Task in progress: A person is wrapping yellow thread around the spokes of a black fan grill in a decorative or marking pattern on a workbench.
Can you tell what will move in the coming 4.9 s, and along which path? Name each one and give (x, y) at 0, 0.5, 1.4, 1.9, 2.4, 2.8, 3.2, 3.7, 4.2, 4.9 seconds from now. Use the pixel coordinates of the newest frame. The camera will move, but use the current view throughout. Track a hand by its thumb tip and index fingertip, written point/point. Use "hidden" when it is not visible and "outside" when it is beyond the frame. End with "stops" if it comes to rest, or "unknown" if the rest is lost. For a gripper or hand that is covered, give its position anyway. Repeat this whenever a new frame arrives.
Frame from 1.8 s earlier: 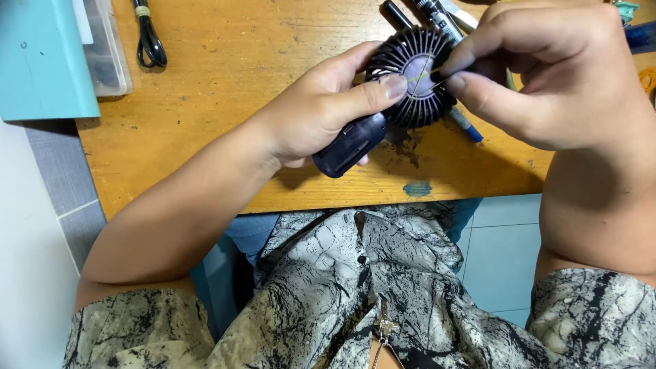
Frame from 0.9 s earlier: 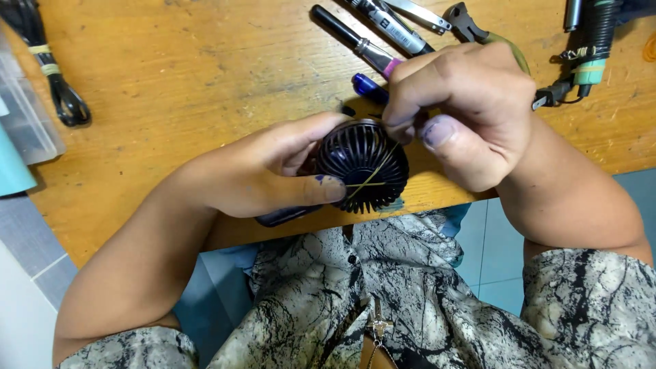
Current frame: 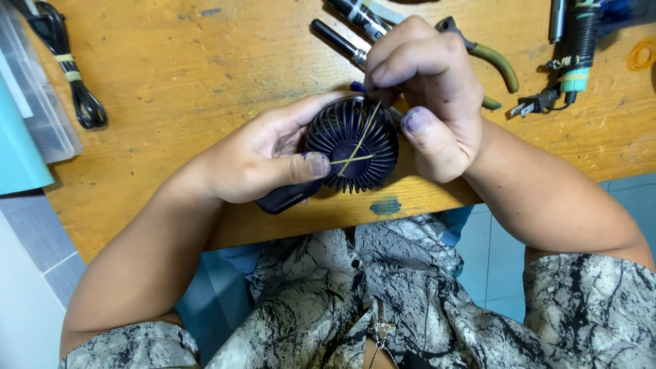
dark handheld mini fan: (343, 152) (353, 167) (340, 133) (337, 136) (336, 131) (337, 125) (336, 120) (336, 115) (336, 102) (334, 119)
yellow rubber band: (355, 154) (363, 185) (352, 121) (342, 129) (339, 123) (337, 116) (328, 111) (321, 107) (344, 123) (338, 118)
left hand: (324, 166)/(360, 100) (334, 194)/(360, 99) (331, 171)/(313, 84) (328, 181)/(335, 107) (325, 175)/(324, 114) (325, 169)/(325, 99) (321, 162)/(303, 60) (322, 154)/(305, 83) (323, 143)/(295, 49) (318, 137)/(305, 52)
right hand: (412, 111)/(387, 79) (434, 160)/(415, 129) (375, 149)/(377, 84) (367, 153)/(368, 90) (370, 146)/(371, 82) (367, 144)/(374, 72) (361, 146)/(388, 59) (358, 146)/(387, 80) (381, 131)/(386, 68) (373, 129)/(363, 45)

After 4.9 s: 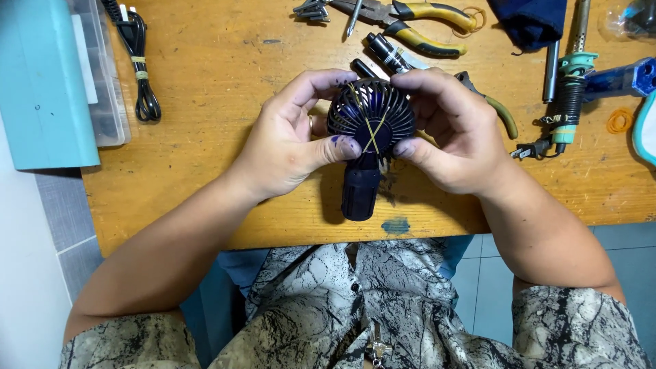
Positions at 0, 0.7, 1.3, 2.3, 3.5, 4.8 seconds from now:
dark handheld mini fan: (369, 135) (370, 131) (369, 130) (364, 163) (366, 114) (368, 114)
yellow rubber band: (372, 135) (373, 137) (373, 141) (372, 177) (358, 107) (372, 101)
left hand: (357, 147)/(352, 79) (358, 151)/(338, 80) (363, 147)/(353, 72) (348, 192)/(337, 122) (333, 123)/(349, 65) (342, 121)/(343, 61)
right hand: (401, 147)/(399, 80) (402, 151)/(409, 74) (396, 154)/(410, 72) (397, 181)/(395, 103) (423, 121)/(407, 61) (412, 124)/(392, 89)

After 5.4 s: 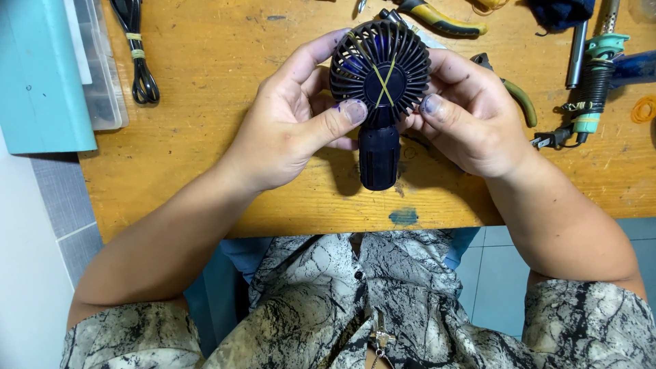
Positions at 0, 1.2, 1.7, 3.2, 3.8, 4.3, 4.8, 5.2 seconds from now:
dark handheld mini fan: (379, 94) (382, 99) (383, 103) (389, 137) (382, 131) (363, 107) (363, 103) (362, 95)
yellow rubber band: (384, 85) (381, 83) (383, 100) (395, 140) (384, 136) (363, 100) (368, 101) (369, 92)
yellow rubber band: (488, 4) (488, 4) (488, 4) (488, 4) (488, 4) (488, 4) (488, 4) outside
left hand: (361, 110)/(352, 37) (358, 138)/(345, 24) (345, 128)/(341, 32) (344, 141)/(361, 73) (334, 148)/(354, 75) (363, 129)/(360, 49) (361, 130)/(357, 57) (360, 120)/(355, 48)
right hand: (429, 106)/(402, 66) (402, 127)/(443, 41) (411, 121)/(441, 51) (406, 150)/(426, 70) (397, 145)/(413, 66) (384, 155)/(405, 44) outside outside

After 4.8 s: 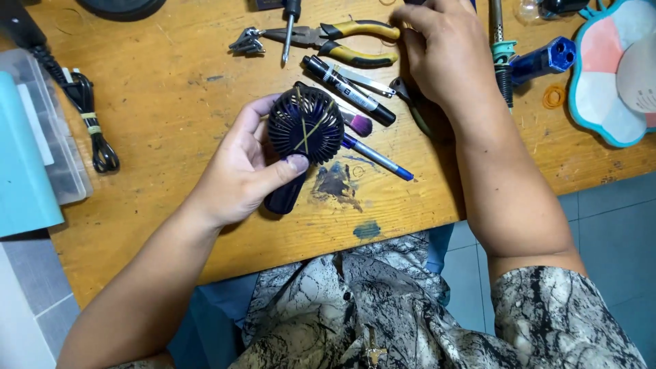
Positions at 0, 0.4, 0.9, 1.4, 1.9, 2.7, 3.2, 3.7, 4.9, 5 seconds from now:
dark handheld mini fan: (301, 138) (298, 132) (298, 130) (285, 117) (265, 105) (265, 107) (270, 110) (292, 149) (314, 175) (314, 175)
yellow rubber band: (305, 136) (304, 128) (304, 126) (290, 112) (270, 98) (273, 100) (274, 101) (303, 154) (321, 183) (321, 184)
yellow rubber band: (392, 31) (403, 33) (365, 72) (340, 132) hidden hidden hidden (327, 153) (318, 175) (320, 176)
left hand: (302, 162)/(289, 101) (300, 154)/(286, 95) (298, 150)/(288, 96) (287, 137)/(271, 78) (269, 120)/(245, 62) (269, 124)/(250, 70) (269, 123)/(259, 77) (285, 177)/(282, 100) (305, 197)/(298, 152) (305, 197)/(299, 153)
right hand: (402, 26)/(396, 11) (425, 19)/(428, 16) (370, 71)/(372, 52) (353, 137)/(347, 128) (312, 193)/(312, 191) (316, 193)/(296, 189) (371, 136)/(334, 121) (343, 204)/(336, 131) (325, 215)/(302, 154) (327, 217)/(303, 154)

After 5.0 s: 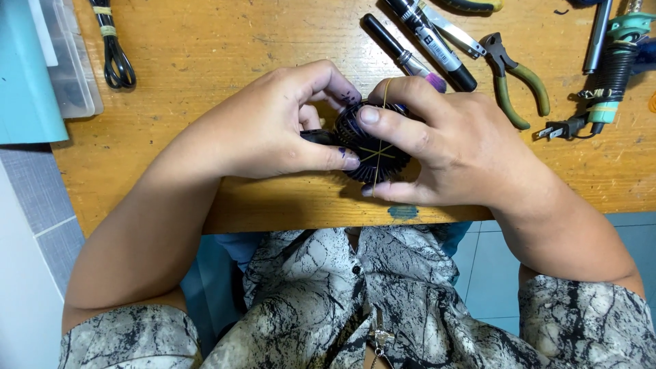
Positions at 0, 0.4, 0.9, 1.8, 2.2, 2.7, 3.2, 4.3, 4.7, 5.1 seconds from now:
dark handheld mini fan: (369, 140) (368, 142) (371, 146) (379, 139) (378, 135) (377, 135) (384, 132) (325, 80) (320, 86) (325, 80)
yellow rubber band: (375, 153) (375, 155) (379, 158) (388, 151) (387, 145) (386, 145) (387, 146) hidden hidden hidden
yellow rubber band: (380, 144) (380, 147) (382, 150) (391, 143) (388, 148) (389, 147) (389, 139) (389, 139) (401, 138) (412, 137)
left hand: (353, 165)/(357, 110) (356, 166)/(355, 117) (358, 171)/(386, 109) (363, 165)/(390, 94) (359, 155)/(388, 86) (361, 156)/(387, 85) (359, 162)/(384, 80) (362, 142)/(352, 15) (355, 116)/(368, 28) (362, 135)/(344, 17)
right hand: (368, 190)/(365, 113) (366, 190)/(360, 107) (367, 192)/(362, 100) (383, 188)/(394, 74) (389, 199)/(395, 70) (384, 193)/(394, 70) (384, 170)/(405, 50) (409, 167)/(438, 154) (388, 219)/(386, 163) (417, 143)/(427, 140)

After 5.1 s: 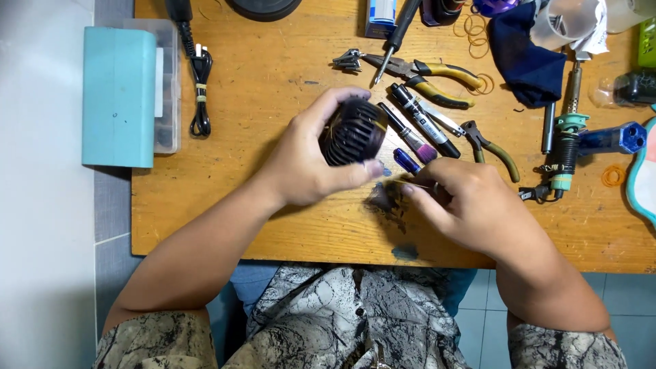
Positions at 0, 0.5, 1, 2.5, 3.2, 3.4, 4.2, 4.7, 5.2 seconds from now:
dark handheld mini fan: (350, 136) (354, 149) (340, 147) (380, 188) (372, 196) (378, 189) (386, 166) (390, 157) (390, 148)
yellow rubber band: (410, 184) (380, 215) hidden (415, 189) (386, 183) (397, 182) (393, 160) (390, 158) (389, 154)
left hand: (373, 174)/(365, 100) (374, 178)/(388, 127) (353, 193)/(359, 100) (368, 206)/(392, 145) (365, 214)/(384, 180) (360, 209)/(383, 170) (370, 189)/(388, 150) (385, 184)/(389, 136) (388, 173)/(387, 124)
right hand: (413, 188)/(421, 188) (386, 285)/(383, 236) (567, 220)/(460, 187) (398, 222)/(389, 163) (419, 266)/(372, 191) (418, 282)/(372, 199) (397, 223)/(388, 191) (401, 209)/(401, 191) (410, 199)/(414, 186)

